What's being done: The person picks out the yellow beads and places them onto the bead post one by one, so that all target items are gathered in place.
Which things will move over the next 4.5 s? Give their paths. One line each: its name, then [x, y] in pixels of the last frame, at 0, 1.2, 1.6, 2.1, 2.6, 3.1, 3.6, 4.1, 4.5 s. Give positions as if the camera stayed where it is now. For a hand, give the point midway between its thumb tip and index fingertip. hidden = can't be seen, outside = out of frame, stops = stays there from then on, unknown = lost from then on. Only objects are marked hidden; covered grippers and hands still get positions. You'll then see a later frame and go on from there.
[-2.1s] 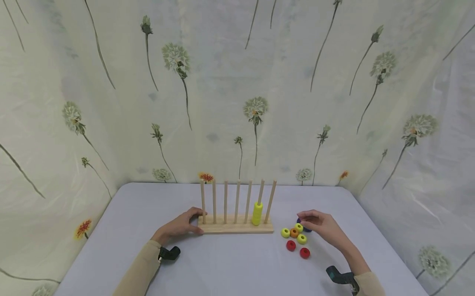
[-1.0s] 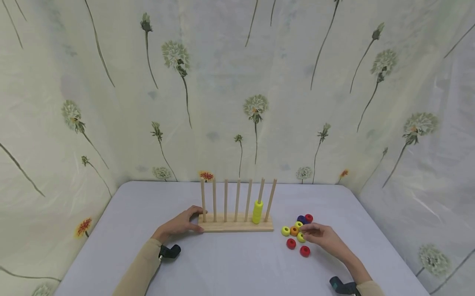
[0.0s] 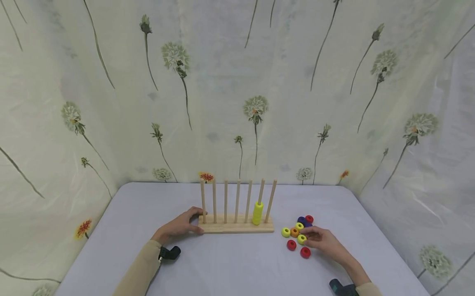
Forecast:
yellow bead: [302, 239] [303, 238] [303, 236] [298, 236] [292, 236] [286, 231] [282, 225] [280, 214] [278, 203]
right hand: [307, 234] [308, 234] [308, 232] [303, 231] [298, 231] [292, 228] [288, 222] [286, 212] [285, 202]

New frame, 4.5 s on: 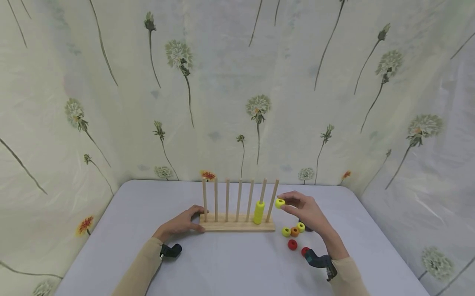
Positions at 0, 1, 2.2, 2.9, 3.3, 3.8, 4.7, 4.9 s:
yellow bead: [281, 203] [280, 184] [270, 175] [266, 178] [266, 178] [261, 200] stops
right hand: [287, 201] [288, 182] [277, 173] [274, 177] [274, 177] [275, 177] [277, 175] [279, 175]

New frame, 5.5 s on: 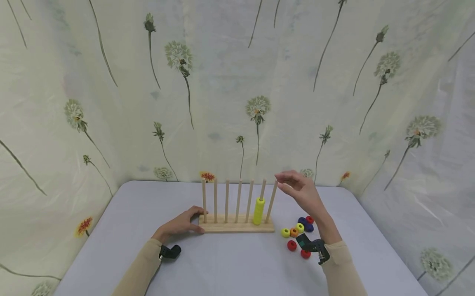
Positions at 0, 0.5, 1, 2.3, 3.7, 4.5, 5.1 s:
right hand: [285, 180] [291, 195] [301, 209] [309, 225] [308, 222] [305, 225] [305, 225]

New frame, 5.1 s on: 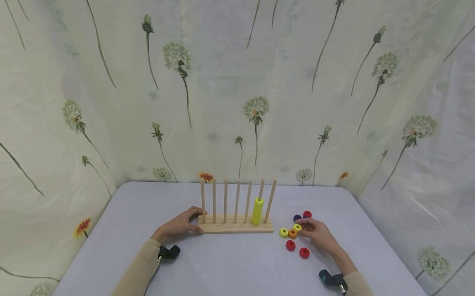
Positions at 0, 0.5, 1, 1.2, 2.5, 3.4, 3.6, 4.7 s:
yellow bead: [298, 228] [300, 227] [300, 224] [298, 224] [281, 229] [277, 224] [278, 220] [274, 198]
right hand: [304, 225] [305, 223] [306, 220] [304, 220] [288, 226] [283, 221] [283, 217] [282, 195]

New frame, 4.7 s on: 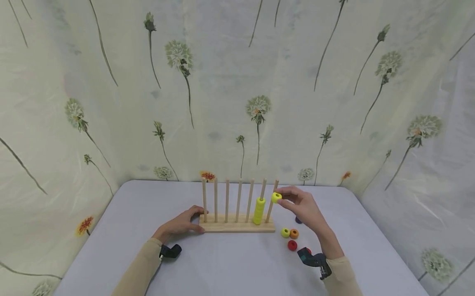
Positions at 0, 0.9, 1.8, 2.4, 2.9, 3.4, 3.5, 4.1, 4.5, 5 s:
yellow bead: [276, 197] [277, 181] [269, 177] [267, 177] [266, 178] [262, 196] stops
right hand: [284, 195] [284, 178] [278, 175] [275, 175] [275, 176] [274, 177] [274, 177] [278, 175] [284, 175] [291, 186]

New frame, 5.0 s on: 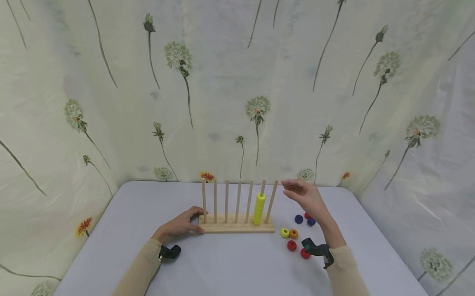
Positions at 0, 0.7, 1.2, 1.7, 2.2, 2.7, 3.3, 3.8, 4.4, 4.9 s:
yellow bead: [285, 233] [285, 233] [285, 233] [285, 233] [285, 233] [285, 232] [292, 222] [298, 212] [295, 199] [293, 190]
right hand: [290, 186] [297, 206] [295, 217] [292, 222] [291, 227] [291, 228] [298, 218] [303, 209] [300, 197] [299, 187]

